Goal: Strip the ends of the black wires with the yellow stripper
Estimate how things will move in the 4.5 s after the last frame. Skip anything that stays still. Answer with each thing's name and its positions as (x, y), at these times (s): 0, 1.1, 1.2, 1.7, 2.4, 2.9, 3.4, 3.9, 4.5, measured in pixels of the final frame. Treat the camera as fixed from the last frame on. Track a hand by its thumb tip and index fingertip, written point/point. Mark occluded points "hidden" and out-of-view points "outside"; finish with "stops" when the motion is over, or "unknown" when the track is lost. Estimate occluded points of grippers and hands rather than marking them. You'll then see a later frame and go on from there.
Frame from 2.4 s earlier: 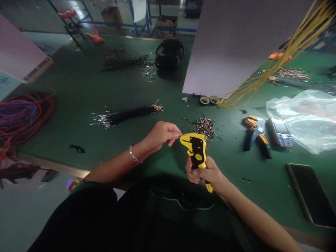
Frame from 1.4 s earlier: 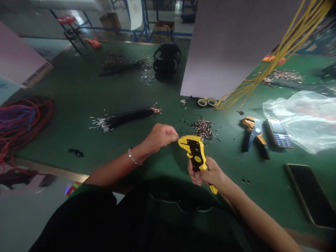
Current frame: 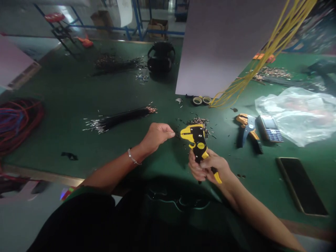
yellow and black wire stripper: (200, 145) (190, 146) (186, 150) (186, 156) stops
short black wire: (175, 134) (172, 130) (173, 130) (177, 137) (182, 141) (183, 144) (184, 152) (178, 138) (180, 135)
left hand: (175, 135)/(174, 137) (169, 132)/(172, 134) (169, 132)/(173, 133) (174, 137)/(178, 139) (177, 141)/(181, 144) (179, 145)/(182, 148) (184, 154)/(182, 164) (179, 141)/(182, 137) (183, 139)/(188, 139)
right hand: (202, 170)/(197, 163) (190, 156)/(192, 147) (189, 157)/(190, 148) (186, 155)/(184, 150) (191, 147)/(188, 145) (187, 147)/(186, 148) (192, 147)/(188, 152) (189, 144)/(188, 146) (187, 143)/(190, 148)

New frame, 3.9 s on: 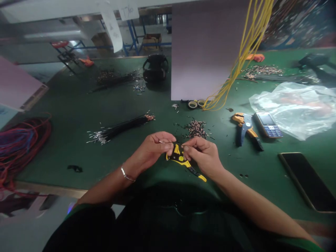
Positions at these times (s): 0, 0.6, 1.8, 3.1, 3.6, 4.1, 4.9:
short black wire: (172, 143) (174, 140) (177, 145) hidden hidden (177, 142) (169, 152)
left hand: (173, 146)/(176, 141) (177, 143)/(182, 143) (181, 149)/(178, 156) unknown
right hand: (184, 148)/(183, 150) (181, 147)/(185, 151) (179, 155)/(182, 162) unknown

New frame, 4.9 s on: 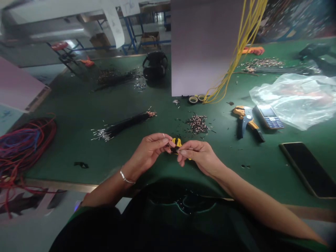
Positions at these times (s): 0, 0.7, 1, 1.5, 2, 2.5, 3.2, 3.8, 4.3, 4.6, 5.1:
yellow and black wire stripper: (178, 148) (178, 148) (178, 148) (178, 148) (184, 151) (186, 158) (190, 153) (197, 142) (198, 145) (196, 147) (194, 148)
short black wire: (172, 143) (179, 151) (178, 151) (178, 152) (168, 144) (160, 143) (160, 144) (166, 142) stops
left hand: (170, 140)/(172, 139) (178, 152)/(180, 154) (176, 150)/(178, 155) (175, 152)/(178, 155) (170, 141)/(170, 145) (164, 139)/(165, 141) (165, 138)/(165, 140) (170, 139)/(172, 139) (171, 140)/(174, 140) stops
right hand: (181, 152)/(180, 152) (181, 151)/(182, 153) (182, 152)/(182, 153) (183, 151)/(184, 152) (187, 156)/(186, 146) (194, 151)/(193, 147) (195, 160)/(190, 151) (198, 157)/(189, 147) (200, 162)/(187, 148) (197, 164)/(185, 151) (192, 163)/(184, 152)

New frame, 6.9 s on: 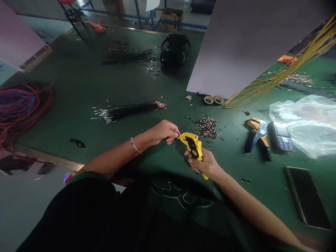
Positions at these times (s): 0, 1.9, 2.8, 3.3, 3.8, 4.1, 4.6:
yellow and black wire stripper: (194, 150) (202, 133) (212, 152) (213, 146) (209, 149) (201, 149) (199, 152)
left hand: (178, 137)/(180, 139) (188, 125)/(187, 128) (182, 135)/(182, 139) (180, 136)/(180, 140) (182, 137)/(183, 141) (180, 134)/(182, 139) (181, 135)/(181, 142)
right hand: (187, 161)/(187, 155) (206, 145)/(207, 131) (199, 162)/(200, 151) (204, 154)/(203, 152) (201, 164)/(198, 153) (195, 167)/(188, 154) (192, 168)/(187, 157)

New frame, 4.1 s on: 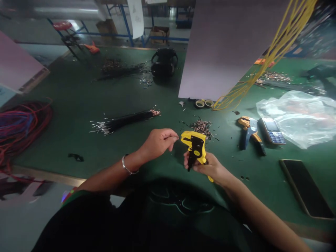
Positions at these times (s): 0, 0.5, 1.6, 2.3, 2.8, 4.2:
right hand: (193, 169)/(186, 157) (191, 170)/(184, 161) (188, 169)/(189, 169) (188, 166)/(191, 166) (192, 165)/(190, 160) (196, 165)/(190, 157)

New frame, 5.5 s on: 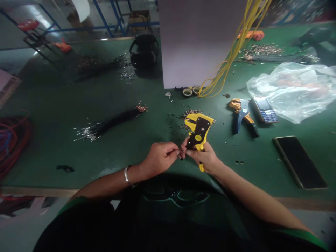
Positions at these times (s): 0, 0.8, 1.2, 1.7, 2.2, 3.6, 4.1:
yellow and black wire stripper: (198, 137) (199, 136) (197, 136) (190, 143) (189, 144) (197, 135) (197, 138)
short black wire: (179, 150) (178, 138) (185, 136) hidden hidden (179, 125) (175, 126)
left hand: (176, 151)/(180, 156) (177, 138)/(176, 144) (182, 137)/(185, 143) (179, 150)/(182, 156) (182, 150)/(182, 156) (176, 128)/(179, 128) (170, 129)/(173, 128)
right hand: (186, 152)/(186, 146) (189, 155)/(186, 146) (188, 151)/(187, 144) (194, 148)/(192, 135) (195, 149)/(193, 139) (190, 147)/(191, 144) (192, 157)/(186, 150)

